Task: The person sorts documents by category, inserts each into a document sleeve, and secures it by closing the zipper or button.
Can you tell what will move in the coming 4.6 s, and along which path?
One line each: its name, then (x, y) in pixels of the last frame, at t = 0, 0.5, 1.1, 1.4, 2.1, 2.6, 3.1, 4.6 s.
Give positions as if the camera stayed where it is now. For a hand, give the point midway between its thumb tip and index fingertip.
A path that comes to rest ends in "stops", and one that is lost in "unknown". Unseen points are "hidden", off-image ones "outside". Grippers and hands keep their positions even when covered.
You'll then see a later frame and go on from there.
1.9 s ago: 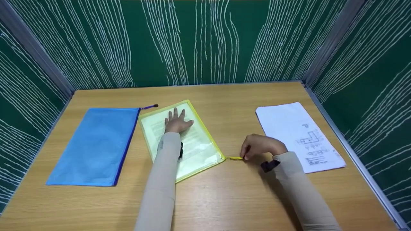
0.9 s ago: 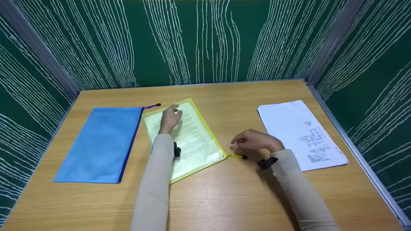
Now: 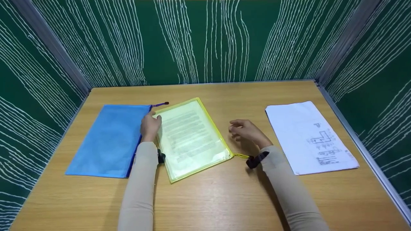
yellow zipper document sleeve: (191, 139) (191, 139) (191, 139) (191, 137) (198, 135) (210, 133) (222, 132) (236, 132)
left hand: (166, 113) (161, 116) (164, 122) (162, 126) (174, 120) (187, 120) (199, 118) (211, 118)
right hand: (238, 124) (231, 127) (227, 140) (227, 137) (234, 137) (247, 135) (259, 136) (273, 133)

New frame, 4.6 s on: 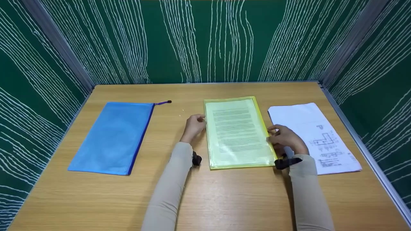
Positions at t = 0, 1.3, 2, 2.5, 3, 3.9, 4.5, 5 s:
left hand: (214, 118) (177, 114) (157, 119) (154, 125) (153, 126) (153, 126) (157, 125) (162, 125)
right hand: (275, 134) (312, 118) (328, 129) (329, 132) (330, 135) (337, 132) (341, 127) (341, 124)

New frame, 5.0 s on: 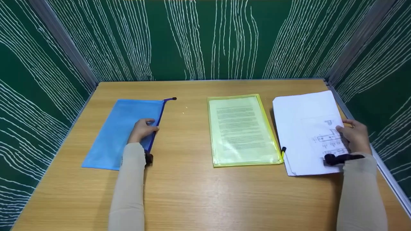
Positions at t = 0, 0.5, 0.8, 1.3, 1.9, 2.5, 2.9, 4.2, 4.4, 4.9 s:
blue zipper document sleeve: (127, 133) (132, 134) (137, 135) (143, 135) (155, 135) (163, 136) (169, 136) stops
white papers with technical drawing: (311, 133) (304, 133) (300, 132) (287, 131) (275, 128) (262, 124) (251, 124) (227, 129) stops
left hand: (165, 123) (171, 123) (175, 122) (180, 121) (190, 122) (198, 123) (202, 120) stops

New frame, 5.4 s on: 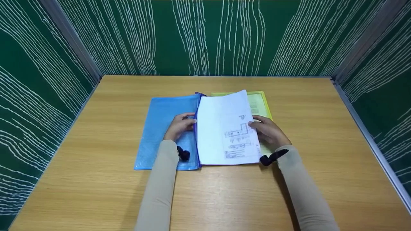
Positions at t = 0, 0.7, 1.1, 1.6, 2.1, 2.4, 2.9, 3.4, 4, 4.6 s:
white papers with technical drawing: (226, 130) (226, 127) (225, 127) (223, 128) (222, 128) (221, 128) (221, 128) (221, 128) (219, 128) (216, 129)
right hand: (256, 119) (256, 117) (253, 117) (249, 118) (247, 118) (244, 119) (243, 121) (243, 119) (239, 120) (233, 122)

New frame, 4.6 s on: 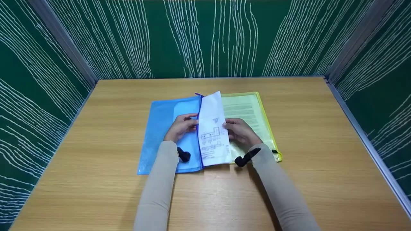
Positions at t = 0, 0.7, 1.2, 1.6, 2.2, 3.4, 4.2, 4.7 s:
white papers with technical drawing: (213, 130) (211, 131) (209, 131) (208, 131) (206, 131) (205, 131) (203, 133) (202, 134)
right hand: (229, 122) (224, 124) (221, 125) (219, 126) (217, 126) (214, 127) (210, 129) (210, 131)

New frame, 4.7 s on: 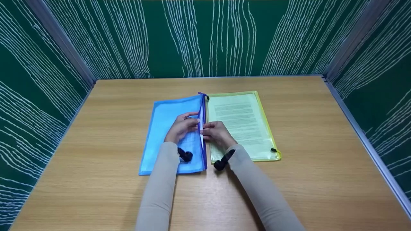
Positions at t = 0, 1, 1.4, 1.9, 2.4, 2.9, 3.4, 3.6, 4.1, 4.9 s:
left hand: (207, 115) (208, 117) (208, 118) (210, 120) (208, 116) (205, 107) (205, 103) (206, 104) (207, 109) unknown
right hand: (209, 130) (211, 129) (213, 128) (216, 124) (220, 117) (224, 112) (223, 104) (222, 102) (220, 98) (214, 98)

